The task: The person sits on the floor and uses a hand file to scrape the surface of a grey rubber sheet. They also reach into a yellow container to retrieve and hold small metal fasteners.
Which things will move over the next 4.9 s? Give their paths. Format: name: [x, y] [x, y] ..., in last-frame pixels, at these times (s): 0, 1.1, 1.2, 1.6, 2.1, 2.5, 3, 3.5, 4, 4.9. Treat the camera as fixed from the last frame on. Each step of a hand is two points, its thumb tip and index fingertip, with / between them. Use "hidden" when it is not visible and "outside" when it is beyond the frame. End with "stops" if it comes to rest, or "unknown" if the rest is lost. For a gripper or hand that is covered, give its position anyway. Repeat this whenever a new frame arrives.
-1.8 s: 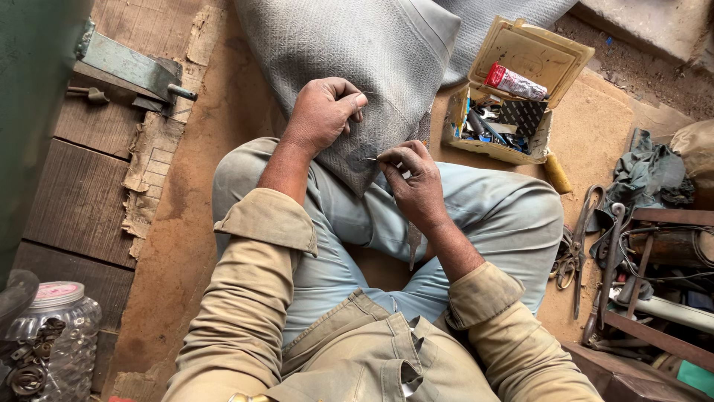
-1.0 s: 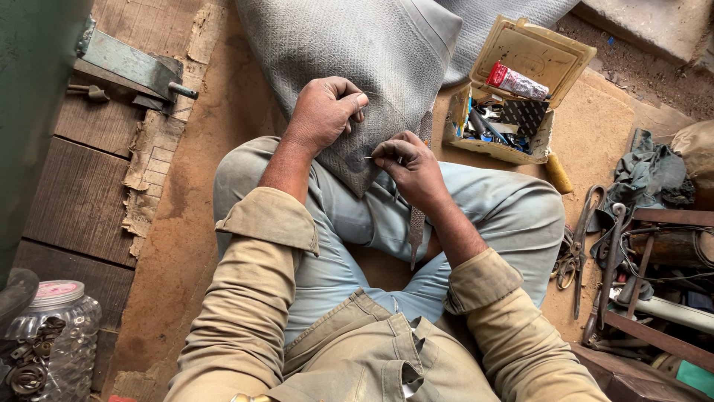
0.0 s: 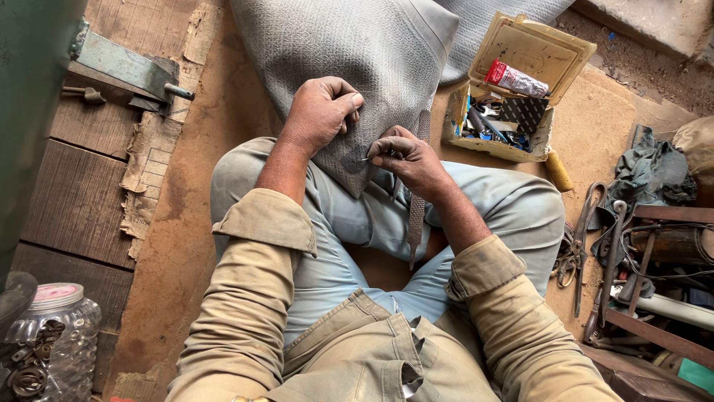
right hand: [372, 162]/[372, 156] [370, 164]/[369, 158] [373, 163]/[372, 157] [375, 161]/[374, 156] [381, 159]/[380, 156] [380, 159]/[379, 157] [377, 159]/[376, 156] [373, 160]/[372, 154] [369, 161]/[367, 156] [356, 168]/[357, 156]

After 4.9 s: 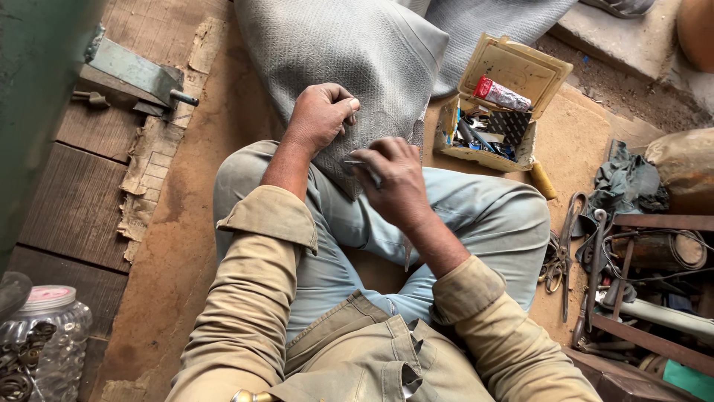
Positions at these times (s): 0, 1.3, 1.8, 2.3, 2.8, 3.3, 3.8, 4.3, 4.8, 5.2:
sewing needle with thread: [355, 162] hidden hidden [377, 150] [359, 151] [381, 127] hidden hidden hidden hidden
left hand: [356, 103]/[356, 110] [361, 115]/[359, 118] [367, 122]/[367, 120] [369, 103]/[377, 91] [370, 100]/[381, 93] [363, 92]/[369, 88] [366, 105]/[369, 96] [376, 155]/[377, 146] [375, 174]/[363, 178] [360, 151]/[352, 153]
right hand: [357, 171]/[357, 158] [532, 150]/[517, 151] [586, 166]/[574, 160] [379, 153]/[378, 143] [365, 158]/[364, 150] [388, 130]/[384, 125] outside/[688, 109] outside/[707, 163] outside/[710, 192] outside/[706, 189]

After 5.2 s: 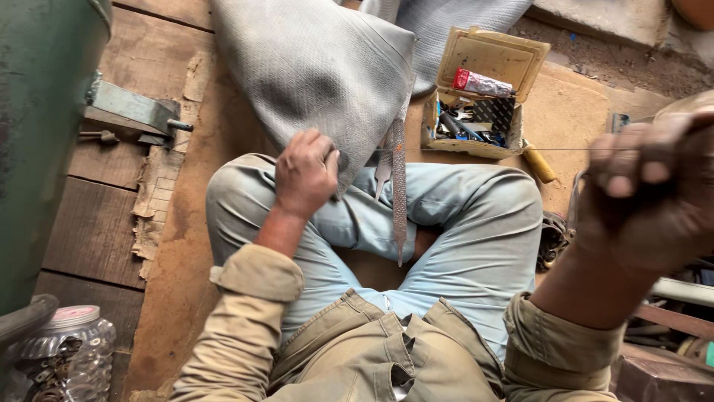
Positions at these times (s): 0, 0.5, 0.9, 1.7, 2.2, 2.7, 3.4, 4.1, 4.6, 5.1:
sewing needle with thread: hidden [646, 118] [623, 126] [354, 152] hidden hidden hidden [361, 160] [347, 158] [345, 158]
left hand: [337, 151]/[330, 154] [333, 143]/[339, 141] [335, 143]/[342, 148] [337, 136]/[335, 134] [312, 110]/[315, 107] [310, 113]/[313, 106] [352, 153]/[344, 137] [338, 122]/[324, 139] stops
right hand: [695, 143]/[667, 144] [647, 138]/[626, 146] [628, 142]/[607, 153] [355, 156]/[354, 141] [337, 161]/[337, 157] [344, 144]/[348, 140] [618, 24]/[611, 14] [364, 161]/[363, 156] [356, 162]/[354, 156] [355, 160]/[351, 154]

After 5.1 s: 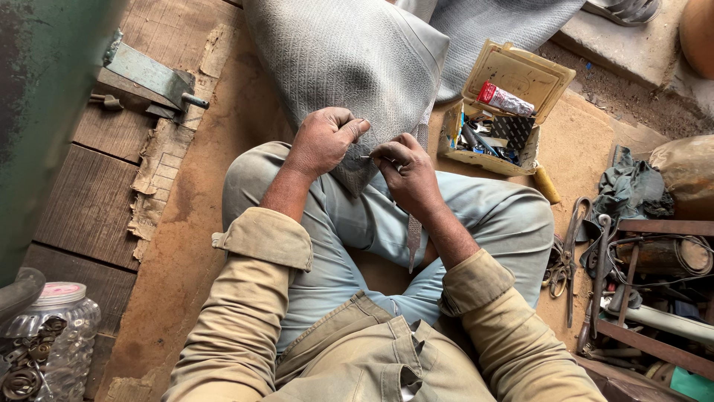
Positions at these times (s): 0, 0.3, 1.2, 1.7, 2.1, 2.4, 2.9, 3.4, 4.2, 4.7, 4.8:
sewing needle with thread: [367, 157] [363, 158] [359, 158] [364, 150] [370, 142] [394, 139] [459, 180] hidden hidden [385, 153] [376, 154]
left hand: [367, 123]/[353, 138] [367, 122]/[352, 138] [361, 118]/[350, 135] [362, 117]/[351, 131] [365, 114]/[360, 130] [365, 118]/[361, 132] [365, 115]/[354, 132] [366, 137]/[350, 140] [366, 138]/[357, 135] [364, 142]/[361, 135] [362, 143]/[360, 136]
right hand: [378, 161]/[374, 155] [372, 161]/[371, 154] [369, 162]/[366, 151] [348, 170]/[357, 163] [387, 141]/[382, 137] [405, 141]/[398, 137] [475, 184]/[464, 175] [526, 235]/[514, 230] [625, 238]/[623, 230] [387, 153]/[384, 148] [381, 154]/[380, 149]

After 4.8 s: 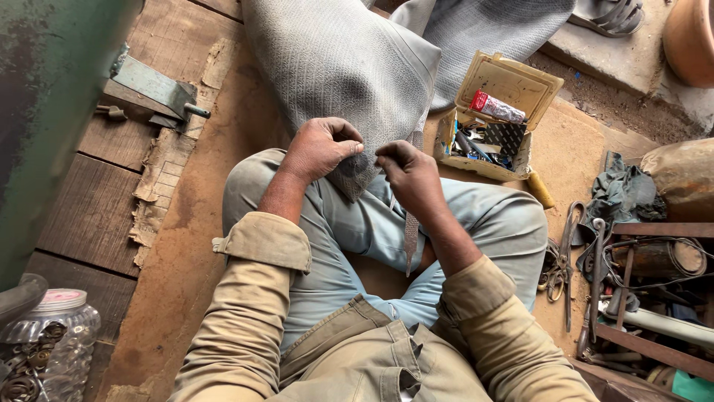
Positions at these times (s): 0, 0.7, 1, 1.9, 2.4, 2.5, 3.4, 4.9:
sewing needle with thread: [375, 160] [359, 161] [364, 160] hidden hidden hidden [589, 140] [461, 179]
left hand: [361, 149]/[359, 142] [352, 151]/[361, 141] [344, 134]/[358, 124] [361, 150]/[366, 140] [368, 162]/[367, 154] [365, 154]/[363, 150] [361, 150]/[356, 146] [439, 184]/[445, 182]
right hand: [380, 159]/[378, 154] [365, 166]/[364, 160] [364, 163]/[365, 153] [659, 1]/outside [697, 51]/[673, 49] [694, 58]/[670, 58] [595, 154]/[589, 144] [475, 186]/[476, 179]

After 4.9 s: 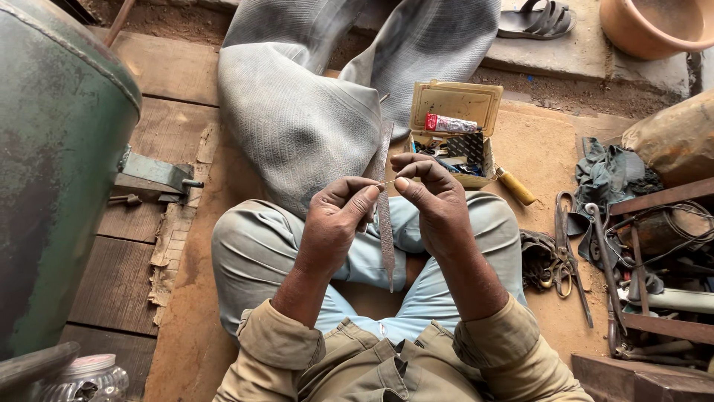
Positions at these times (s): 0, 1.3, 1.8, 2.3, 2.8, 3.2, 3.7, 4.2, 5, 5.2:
sewing needle with thread: [389, 182] [377, 186] [376, 187] [378, 186] [373, 192] [376, 198] [383, 200] stops
left hand: [372, 190]/[380, 188] [370, 193]/[374, 180] [368, 195]/[372, 184] [371, 194]/[375, 183] [370, 198]/[371, 193] [372, 202]/[368, 196] [382, 211]/[379, 201] [379, 207]/[381, 199] stops
right hand: [401, 184]/[402, 178] [384, 190]/[377, 189] [383, 194]/[376, 192] [384, 192]/[375, 187] [379, 201]/[373, 198] [383, 204]/[374, 202] [390, 202]/[381, 203] [394, 200]/[385, 201] stops

